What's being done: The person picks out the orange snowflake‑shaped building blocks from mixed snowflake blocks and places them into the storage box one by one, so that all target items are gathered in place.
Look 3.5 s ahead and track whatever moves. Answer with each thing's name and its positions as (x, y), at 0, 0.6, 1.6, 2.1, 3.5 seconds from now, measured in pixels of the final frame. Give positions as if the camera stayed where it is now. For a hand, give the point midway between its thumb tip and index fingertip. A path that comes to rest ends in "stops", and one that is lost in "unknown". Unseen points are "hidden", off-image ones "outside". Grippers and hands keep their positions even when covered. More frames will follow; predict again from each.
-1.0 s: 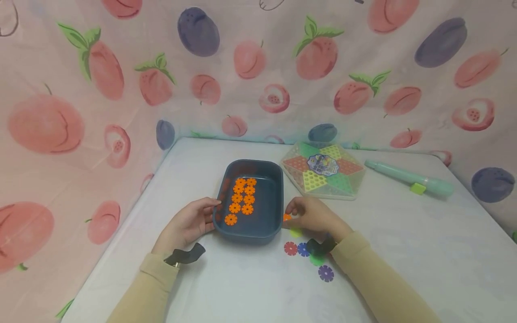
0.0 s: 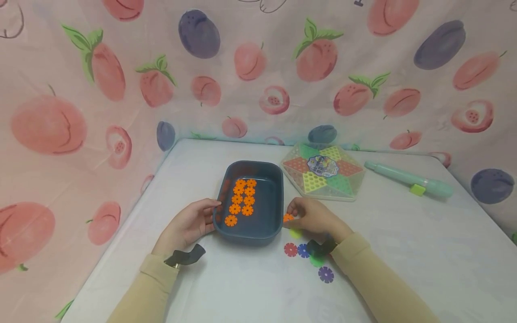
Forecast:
orange snowflake block: (288, 218) (289, 214) (264, 191) (247, 210) (245, 222)
right hand: (288, 220) (290, 217) (264, 187) (245, 204) (314, 205)

